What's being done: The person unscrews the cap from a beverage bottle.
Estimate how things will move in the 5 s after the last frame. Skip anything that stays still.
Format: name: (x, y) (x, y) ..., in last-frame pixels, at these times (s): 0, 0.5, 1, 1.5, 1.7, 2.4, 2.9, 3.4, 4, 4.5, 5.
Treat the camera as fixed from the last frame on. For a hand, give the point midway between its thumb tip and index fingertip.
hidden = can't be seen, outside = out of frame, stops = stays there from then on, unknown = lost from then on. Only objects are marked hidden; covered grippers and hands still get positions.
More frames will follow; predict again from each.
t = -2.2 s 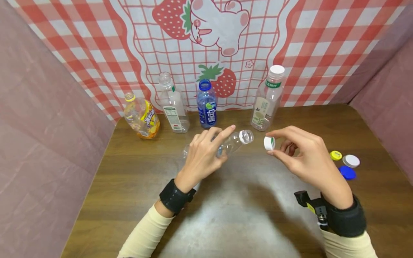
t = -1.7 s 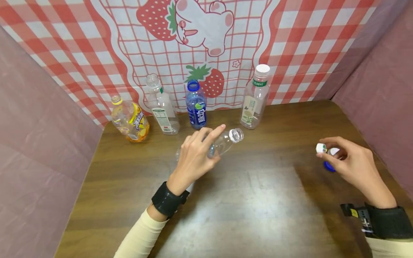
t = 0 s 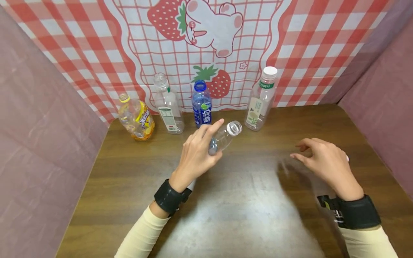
clear water bottle with dark green label: (216, 142) (210, 136) (224, 122) (230, 106) stops
plain white cap: (270, 72) (270, 72) (270, 72) (270, 72) (270, 72) (270, 72) (270, 72) (270, 72) (270, 72) (270, 72) (280, 75)
left hand: (226, 137) (217, 131) (233, 117) (239, 96) (240, 96) (242, 97) (240, 107) (268, 119) (276, 97) (272, 93) (276, 98)
right hand: (296, 153) (241, 141) (256, 141) (267, 137) (268, 136) (269, 137) (270, 136) (284, 133) (290, 132) stops

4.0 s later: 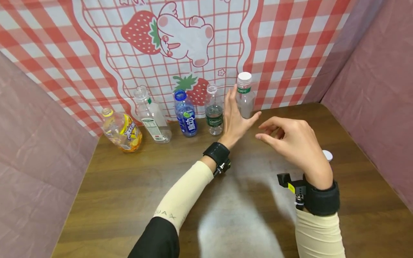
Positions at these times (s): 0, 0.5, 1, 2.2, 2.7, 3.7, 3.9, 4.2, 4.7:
clear tea bottle with green neck band: (244, 105) (244, 105) (246, 107) (194, 148) stops
plain white cap: (245, 77) (245, 77) (254, 79) (215, 132) (217, 133) (224, 136) stops
left hand: (252, 100) (249, 97) (254, 102) (204, 145) stops
right hand: (262, 134) (262, 133) (262, 132) (250, 136) (232, 139) (230, 140) (229, 140) (226, 138) (226, 132)

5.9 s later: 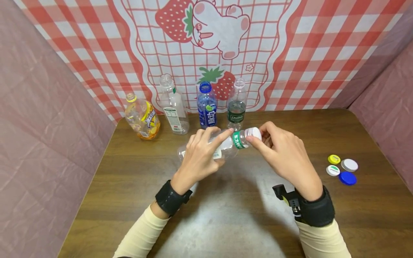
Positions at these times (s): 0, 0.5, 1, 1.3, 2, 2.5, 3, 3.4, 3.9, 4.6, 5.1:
plain white cap: (256, 134) (256, 134) (257, 133) (256, 133) (256, 134) (255, 134) (256, 133) (255, 136) (256, 134) (257, 135) (293, 132)
right hand: (257, 139) (255, 137) (257, 133) (258, 135) (256, 134) (253, 136) (254, 134) (260, 131) (256, 136) (257, 138) (296, 132)

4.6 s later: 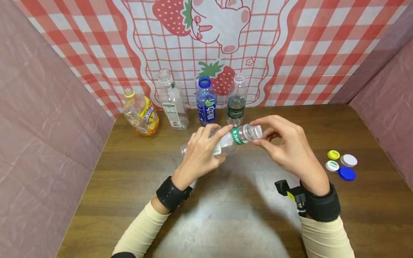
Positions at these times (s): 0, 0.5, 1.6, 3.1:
clear tea bottle with green neck band: (219, 143) (215, 138) (212, 135) (151, 124)
plain white cap: (257, 132) (294, 128) (342, 146) (339, 147)
left hand: (232, 142) (227, 137) (222, 133) (157, 117)
right hand: (257, 134) (297, 128) (343, 144) (247, 145)

